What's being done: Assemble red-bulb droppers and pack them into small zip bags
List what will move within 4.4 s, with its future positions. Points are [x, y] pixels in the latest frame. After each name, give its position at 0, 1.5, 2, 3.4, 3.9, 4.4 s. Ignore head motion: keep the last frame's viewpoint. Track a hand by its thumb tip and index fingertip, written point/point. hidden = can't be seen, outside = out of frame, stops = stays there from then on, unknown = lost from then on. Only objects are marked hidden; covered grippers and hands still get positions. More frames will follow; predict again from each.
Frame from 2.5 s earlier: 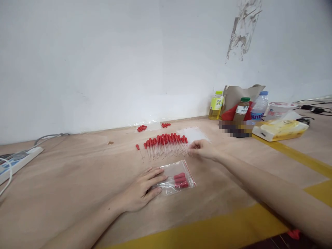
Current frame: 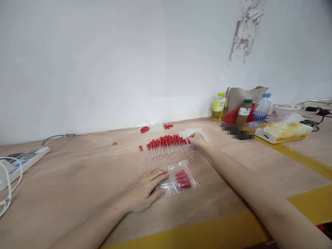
clear zip bag: [177, 178] [174, 177] [175, 176] [121, 154] [123, 153] [120, 157]
clear zip bag: hidden hidden hidden [197, 139] [194, 133] [168, 176]
red-bulb dropper: [190, 145] [177, 167] [173, 169] hidden hidden hidden
left hand: [163, 190]/[170, 175] [163, 188]/[168, 168] [160, 188]/[169, 175] [117, 162]/[126, 156] [116, 164]/[124, 155] [160, 170]/[156, 163]
right hand: [186, 139]/[188, 141] [180, 166]/[182, 166] [187, 168]/[181, 167] [198, 132]/[202, 131] [199, 127]/[200, 129] [173, 175]/[174, 178]

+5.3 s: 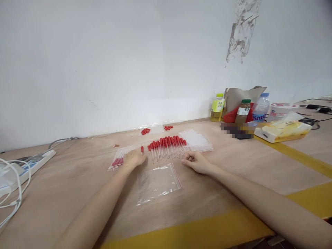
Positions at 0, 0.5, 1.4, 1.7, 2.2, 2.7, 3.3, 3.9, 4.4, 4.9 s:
clear zip bag: [158, 183] [165, 183] [163, 179] [164, 178] [170, 176] [173, 176] stops
red-bulb dropper: [143, 152] [175, 167] [186, 163] [182, 166] [180, 171] [177, 177] [177, 181] stops
red-bulb dropper: hidden hidden hidden hidden hidden [187, 146] [187, 145] [195, 139] [190, 163] [183, 171]
left hand: [144, 156]/[140, 160] [169, 171]/[168, 169] [168, 188]/[172, 170] [169, 188]/[173, 171] [180, 182]/[183, 165] [162, 189]/[168, 177] [160, 188]/[170, 182] [161, 188]/[169, 181] [161, 188]/[167, 172] [161, 188]/[166, 168]
right hand: [182, 162]/[185, 164] [181, 162]/[180, 161] [189, 149]/[192, 154] [186, 156]/[188, 159] [185, 170]/[185, 169] [187, 175]/[180, 172] [186, 143]/[188, 142] [195, 132]/[196, 131] [195, 153]/[197, 152] [187, 171]/[187, 168]

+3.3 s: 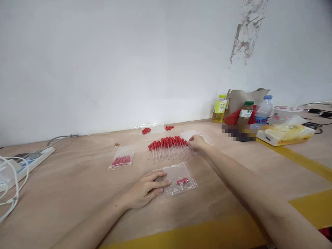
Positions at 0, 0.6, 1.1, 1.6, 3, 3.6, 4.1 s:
red-bulb dropper: [188, 146] [197, 140] [192, 165] [184, 172] [178, 180] stops
red-bulb dropper: hidden hidden hidden [185, 147] hidden [200, 158] [189, 172]
left hand: [161, 189]/[171, 183] [162, 190]/[171, 183] [162, 189]/[168, 173] [162, 190]/[167, 169] [163, 190]/[171, 180] [163, 190]/[171, 181] [163, 189]/[169, 173]
right hand: [187, 143]/[189, 143] [197, 133]/[198, 131] [197, 154]/[199, 153] [188, 172]/[188, 170] unknown

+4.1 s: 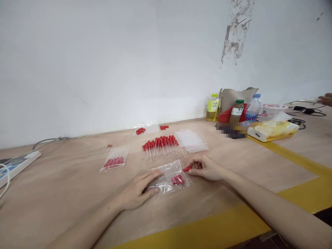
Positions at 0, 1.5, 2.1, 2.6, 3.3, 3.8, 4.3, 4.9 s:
red-bulb dropper: [182, 171] [172, 169] stops
red-bulb dropper: [178, 147] hidden [197, 157] [197, 154] [193, 158] [192, 164] [178, 172] [174, 175]
left hand: [157, 190]/[163, 172] [159, 189]/[168, 181] [159, 188]/[168, 179] unknown

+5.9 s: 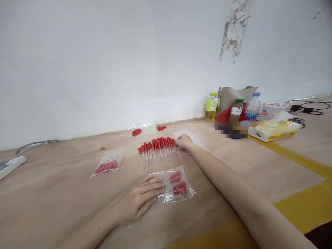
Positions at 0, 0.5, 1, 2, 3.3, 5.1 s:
clear zip bag: [172, 185] [172, 183] [171, 182] [172, 182] [168, 189] [114, 162]
red-bulb dropper: [178, 147] [195, 153] [197, 163] [183, 178] hidden hidden
left hand: [155, 200]/[168, 192] [156, 199]/[168, 189] [155, 199]/[168, 187] [156, 200]/[169, 191] [150, 200]/[164, 198] [138, 177]/[140, 170]
right hand: [174, 143]/[176, 144] [198, 140]/[197, 138] [202, 153]/[203, 151] [190, 173]/[191, 175] [176, 180]/[182, 177] [198, 139]/[198, 139]

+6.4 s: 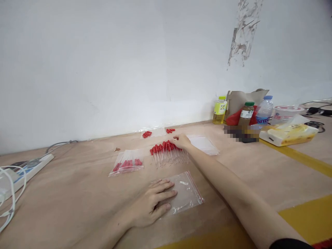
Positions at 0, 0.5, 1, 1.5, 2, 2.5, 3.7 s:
clear zip bag: [182, 193] [174, 183] [175, 181] [176, 179] [176, 180] [175, 180] [180, 179]
red-bulb dropper: [177, 144] [183, 135] [197, 161] [189, 172] [187, 174] [181, 178] [182, 181]
left hand: [169, 206]/[178, 193] [163, 196]/[171, 186] [165, 194]/[172, 183] [167, 194]/[172, 177] [171, 193]/[176, 179] [172, 193]/[176, 176] [164, 192]/[171, 183]
right hand: [171, 140]/[173, 140] [180, 125]/[180, 130] [203, 147]/[205, 151] [196, 167]/[198, 166] [191, 174]/[186, 172] [189, 173]/[189, 169] [192, 171]/[193, 166]

